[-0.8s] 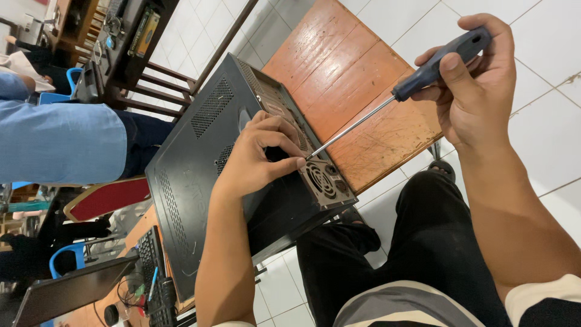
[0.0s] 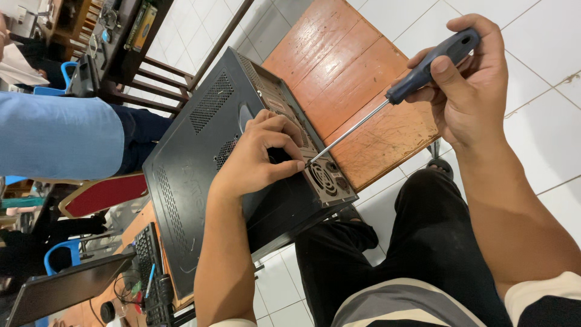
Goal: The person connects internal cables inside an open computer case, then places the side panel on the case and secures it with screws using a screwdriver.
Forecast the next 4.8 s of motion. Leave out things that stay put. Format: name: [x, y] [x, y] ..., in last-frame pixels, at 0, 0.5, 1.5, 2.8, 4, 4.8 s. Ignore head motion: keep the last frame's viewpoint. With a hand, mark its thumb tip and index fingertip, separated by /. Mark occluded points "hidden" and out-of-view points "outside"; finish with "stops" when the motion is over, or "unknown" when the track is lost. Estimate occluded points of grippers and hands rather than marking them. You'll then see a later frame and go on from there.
long screwdriver with dark blue handle: [396, 94] [397, 96] [402, 99] [403, 95] [403, 101] [405, 101]
right hand: [437, 59]/[452, 31] [472, 51]/[457, 18] [492, 39]/[475, 13] [490, 48]/outside [484, 44]/[473, 21] [479, 47]/[485, 23]

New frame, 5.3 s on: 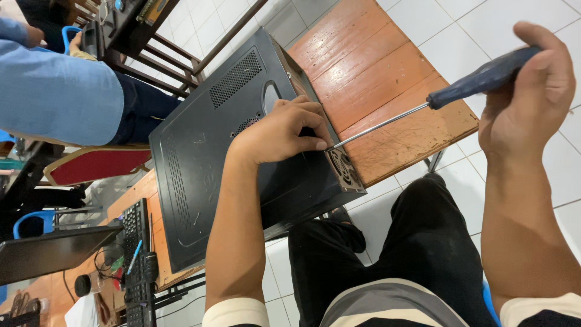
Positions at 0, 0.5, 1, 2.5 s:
long screwdriver with dark blue handle: [436, 100] [434, 99] [436, 96] [413, 75]
left hand: [327, 148]/[323, 150] [334, 154]/[323, 154] [332, 153]/[326, 153] [315, 155]/[326, 143]
right hand: [537, 52]/[516, 29] [524, 63]/[518, 28] [510, 63]/[530, 18] [449, 82]/[469, 83]

